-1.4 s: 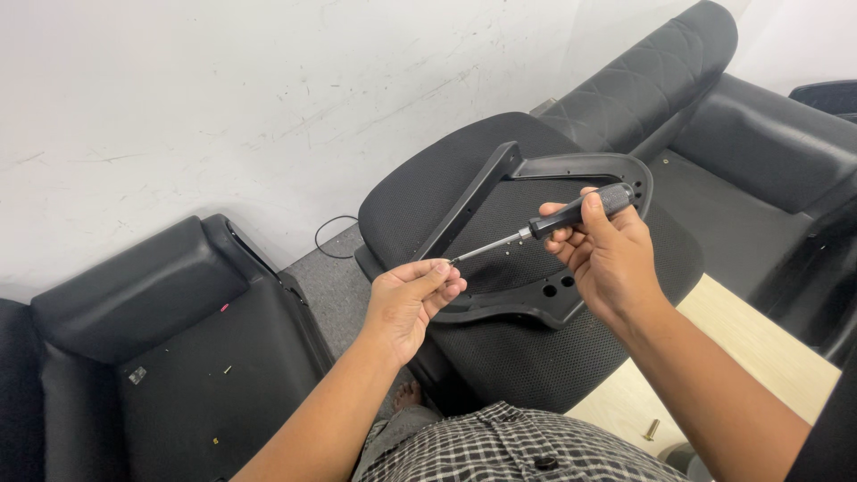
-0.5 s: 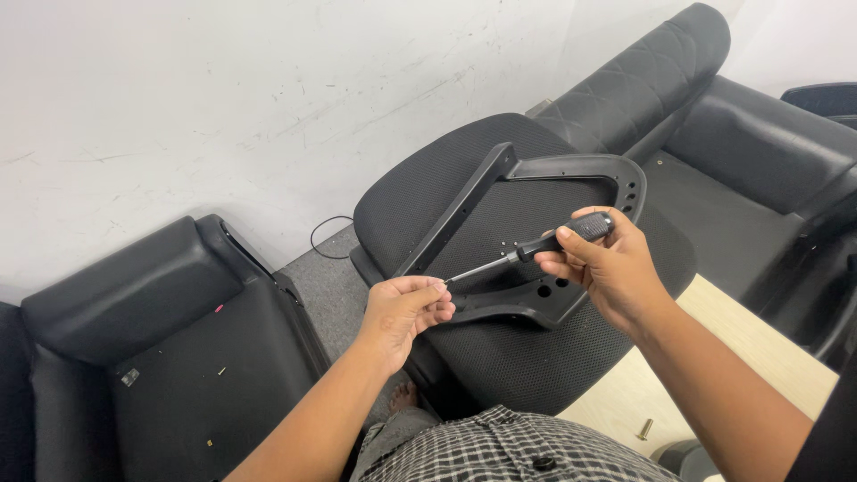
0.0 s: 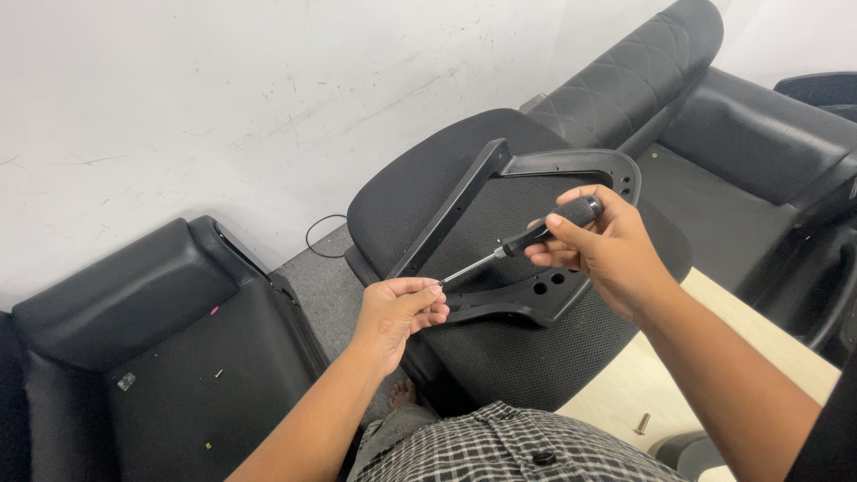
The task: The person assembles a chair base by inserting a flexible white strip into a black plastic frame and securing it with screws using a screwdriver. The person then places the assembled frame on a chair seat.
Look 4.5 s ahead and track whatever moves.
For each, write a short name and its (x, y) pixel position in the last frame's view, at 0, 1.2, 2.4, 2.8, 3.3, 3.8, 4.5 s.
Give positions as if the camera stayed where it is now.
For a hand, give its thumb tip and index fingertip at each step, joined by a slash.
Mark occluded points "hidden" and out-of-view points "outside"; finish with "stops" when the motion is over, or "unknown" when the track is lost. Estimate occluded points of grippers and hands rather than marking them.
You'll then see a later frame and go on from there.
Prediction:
black-handled screwdriver: (524, 240) (476, 249) (490, 244) (480, 254) (479, 256) (464, 258) (498, 249)
black plastic armrest frame: (455, 208) (453, 210) (470, 215) stops
small black screw: (438, 284) (417, 287) (447, 289) (448, 296) stops
left hand: (436, 287)/(441, 287) (400, 283)/(410, 294) (421, 267)/(443, 299) (428, 269)/(440, 299) (424, 270)/(445, 301) (424, 275)/(448, 302) (422, 277)/(434, 304)
right hand: (556, 218)/(560, 207) (490, 242)/(497, 213) (493, 237)/(503, 207) (479, 253)/(487, 227) (478, 255)/(484, 228) (464, 264)/(467, 243) (510, 239)/(514, 217)

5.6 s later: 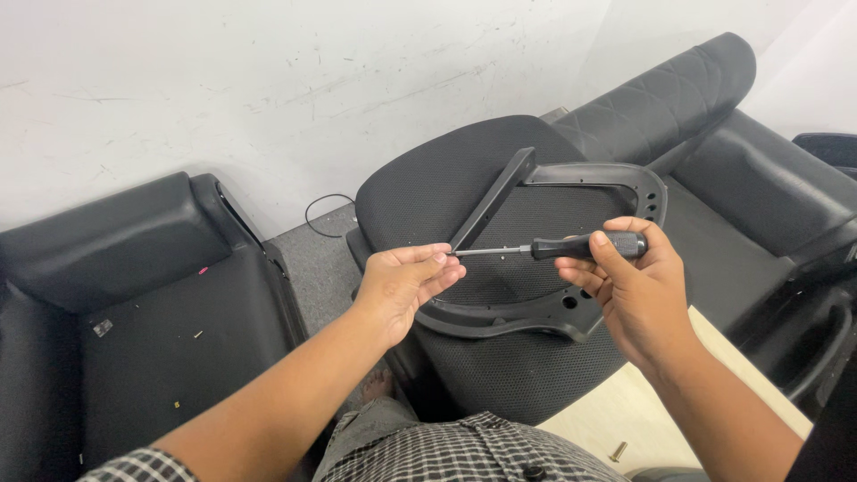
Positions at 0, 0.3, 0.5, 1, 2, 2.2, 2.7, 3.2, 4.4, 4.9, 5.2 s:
black-handled screwdriver: (549, 248) (547, 246) (545, 247) (553, 252) (558, 248) (557, 247) (558, 242) (563, 233) (540, 240) (495, 241) (481, 245)
small black screw: (451, 253) (446, 255) (445, 256) (456, 268) (461, 263) (460, 262) (459, 256) (463, 252) (458, 272) (441, 280) (440, 282)
left hand: (442, 254)/(449, 249) (435, 255)/(441, 250) (436, 258)/(439, 252) (450, 267)/(452, 262) (453, 262)/(455, 264) (455, 260)/(457, 263) (448, 256)/(455, 257) (457, 255)/(461, 256) (432, 293)/(436, 300) (414, 264)/(446, 290) (418, 265)/(444, 289)
right hand: (602, 234)/(606, 226) (601, 230)/(602, 222) (601, 230)/(602, 222) (605, 222)/(599, 229) (612, 220)/(606, 226) (612, 219)/(607, 225) (612, 216)/(609, 222) (618, 200)/(617, 210) (570, 213)/(585, 200) (500, 234)/(515, 206) (481, 242)/(494, 212)

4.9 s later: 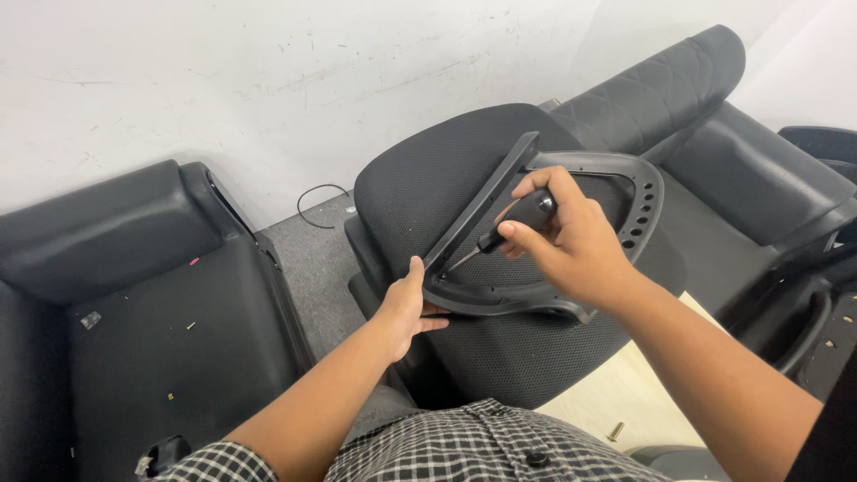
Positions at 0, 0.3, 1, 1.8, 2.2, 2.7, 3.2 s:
black-handled screwdriver: (501, 233) (487, 237) (475, 243) (464, 246) (450, 243) (447, 248) (441, 247)
black plastic armrest frame: (482, 202) (481, 204) (479, 205) (496, 175) (502, 167) stops
left hand: (414, 256)/(444, 283) (418, 258)/(443, 282) (421, 255)/(447, 279) (464, 304)/(455, 287) (464, 291)/(457, 287) (463, 291)/(459, 288) (470, 281)/(465, 285)
right hand: (506, 226)/(521, 197) (487, 233)/(499, 204) (474, 238)/(484, 209) (453, 223)/(487, 226) (472, 232)/(455, 221) (437, 233)/(460, 218) (438, 224)/(469, 218)

